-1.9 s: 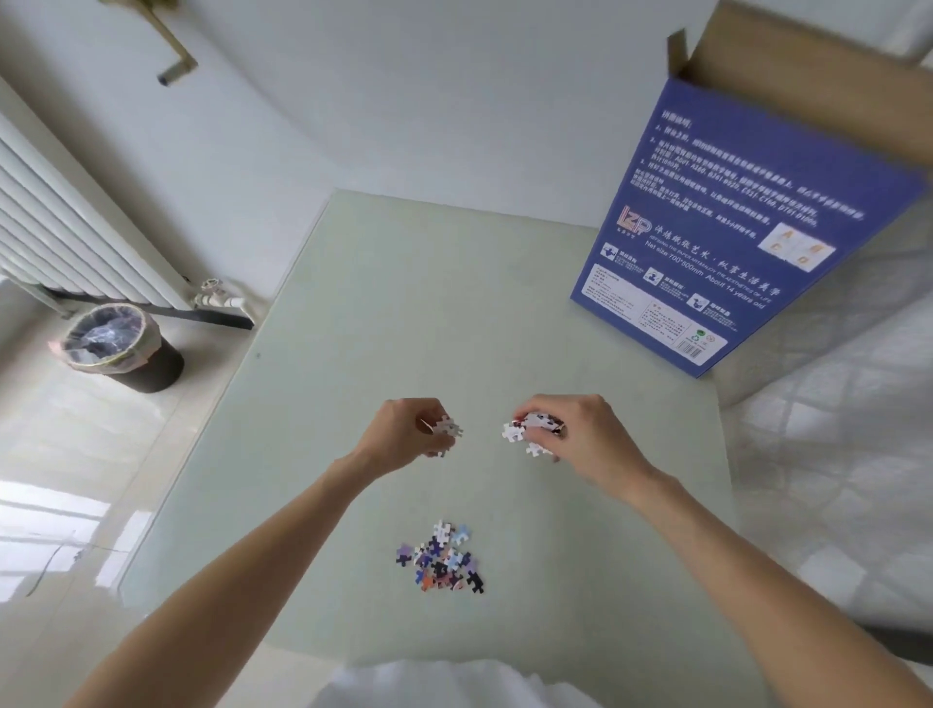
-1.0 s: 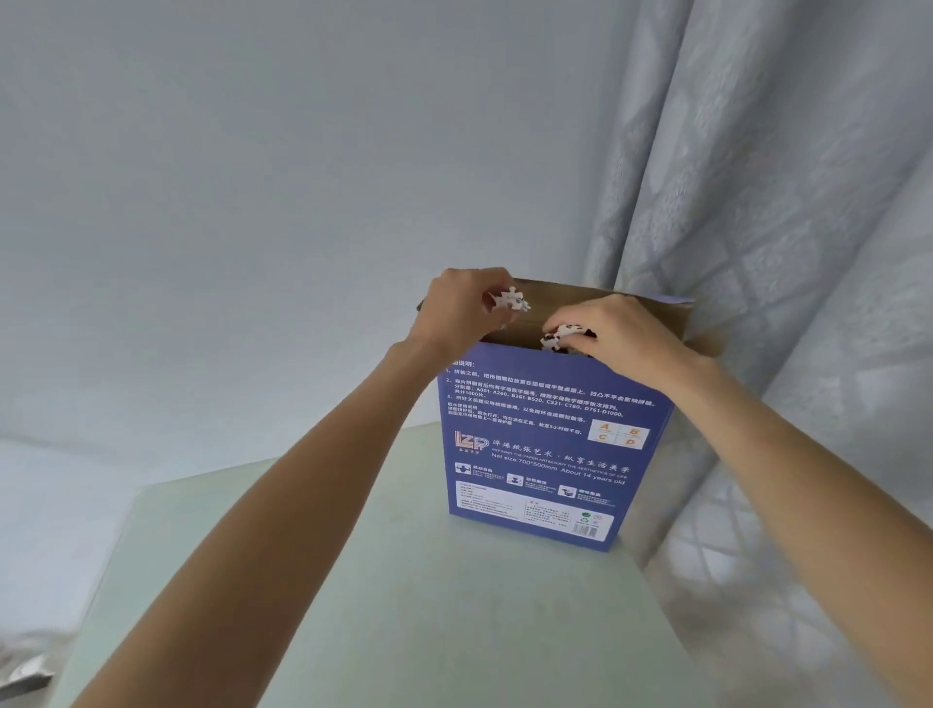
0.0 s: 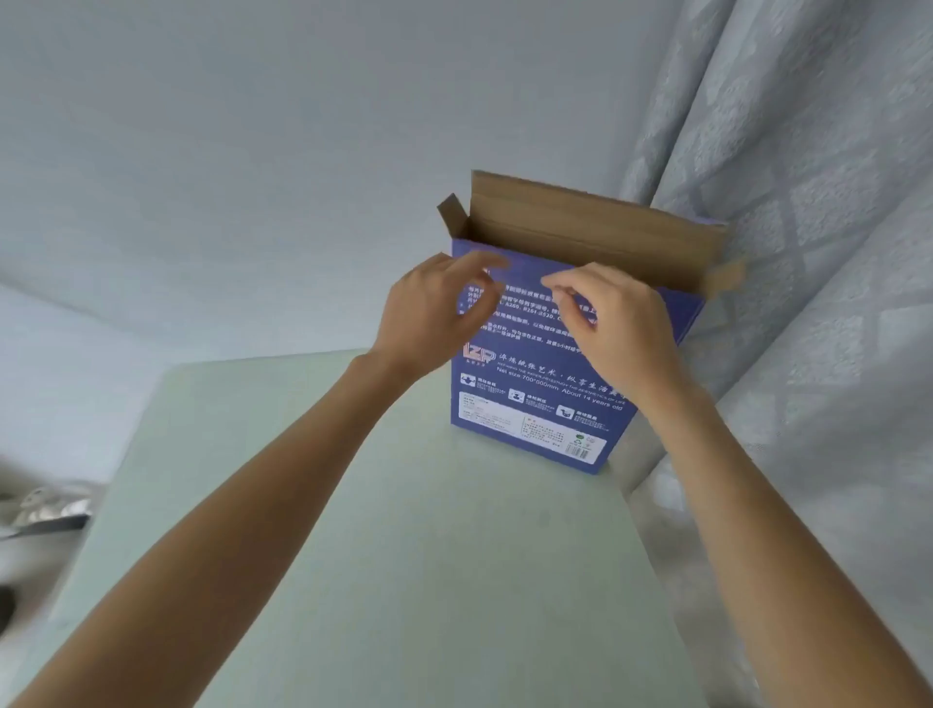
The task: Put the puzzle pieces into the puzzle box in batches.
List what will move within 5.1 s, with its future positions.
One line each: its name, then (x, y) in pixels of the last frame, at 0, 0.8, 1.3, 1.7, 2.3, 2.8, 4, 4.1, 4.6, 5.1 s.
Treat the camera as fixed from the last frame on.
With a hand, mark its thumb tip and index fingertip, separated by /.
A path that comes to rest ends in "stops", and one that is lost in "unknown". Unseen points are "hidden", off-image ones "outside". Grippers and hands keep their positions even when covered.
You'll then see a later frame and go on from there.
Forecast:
left hand: (497, 288)/(503, 268) outside outside outside outside outside outside outside outside outside
right hand: (563, 287)/(549, 281) outside outside outside outside outside outside outside outside outside

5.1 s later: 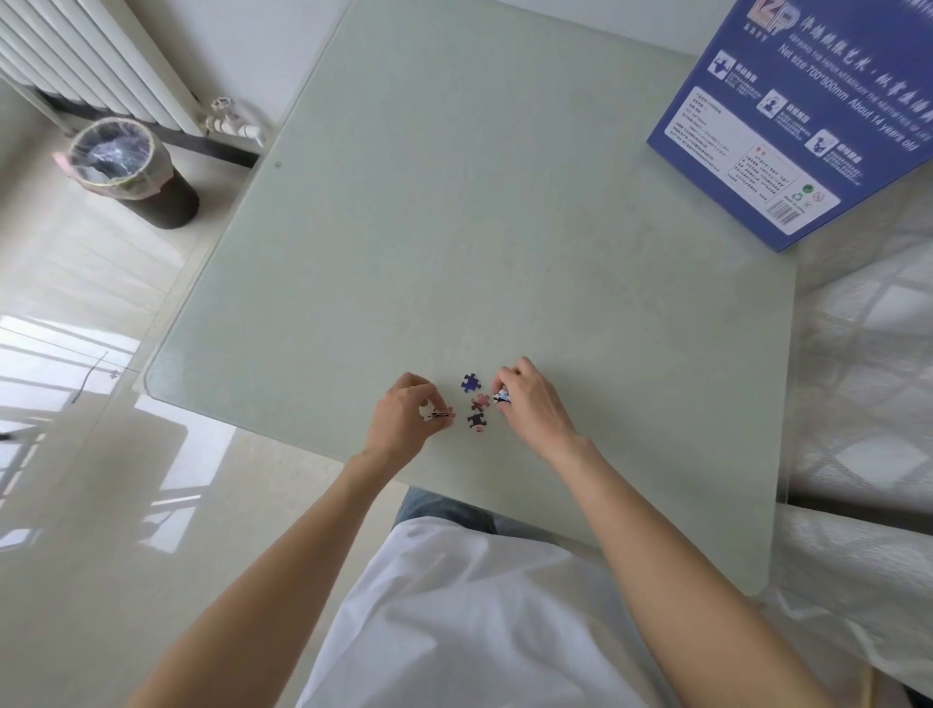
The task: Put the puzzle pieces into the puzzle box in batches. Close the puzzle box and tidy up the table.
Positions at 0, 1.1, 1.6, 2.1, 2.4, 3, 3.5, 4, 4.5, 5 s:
handful of multicolored puzzle pieces: (436, 413) (474, 419) (477, 421) (468, 420) (477, 420) (471, 429) (468, 429) (515, 266) outside hidden
handful of blue and white puzzle pieces: (501, 394) (492, 385) (484, 384) (537, 385) (553, 392) (530, 422) (528, 430) (604, 331) outside outside
left hand: (450, 420)/(442, 415) (480, 424)/(472, 400) (481, 424)/(470, 407) (475, 425)/(475, 402) (480, 428)/(479, 415) (475, 429)/(475, 414) (474, 437)/(469, 422) (528, 277)/(539, 275) outside outside
right hand: (509, 399)/(499, 391) (481, 396)/(479, 372) (480, 395)/(478, 380) (528, 390)/(532, 373) (543, 396)/(546, 384) (518, 427)/(517, 413) (515, 432)/(516, 422) (584, 337)/(584, 327) outside outside

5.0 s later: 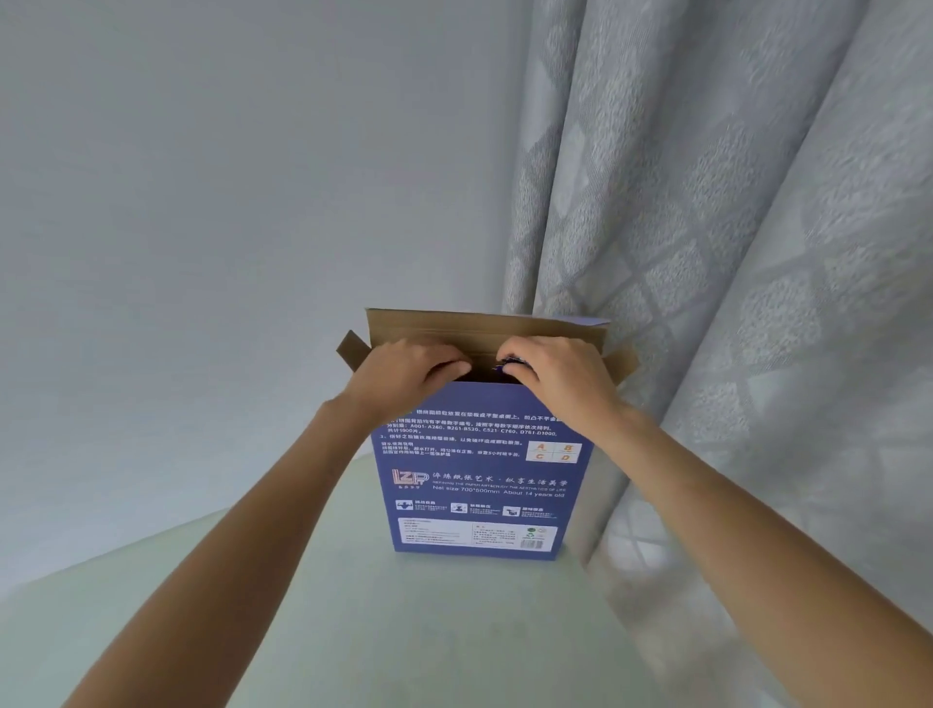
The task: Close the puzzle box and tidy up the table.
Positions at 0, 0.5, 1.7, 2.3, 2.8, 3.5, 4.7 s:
blue jigsaw puzzle box: (481, 444) (481, 444) (480, 452) (482, 456) (485, 454) (480, 452) (467, 462)
left hand: (467, 363)/(467, 360) (401, 378)/(395, 377) (388, 367)/(383, 336) (388, 366)/(388, 352) (405, 381)/(412, 366) (468, 388)/(490, 370) (353, 395)/(354, 382)
right hand: (503, 364)/(502, 361) (579, 360)/(570, 352) (583, 359)/(578, 350) (596, 370)/(594, 357) (602, 376)/(595, 377) (593, 385)/(595, 375) (562, 414)/(573, 390)

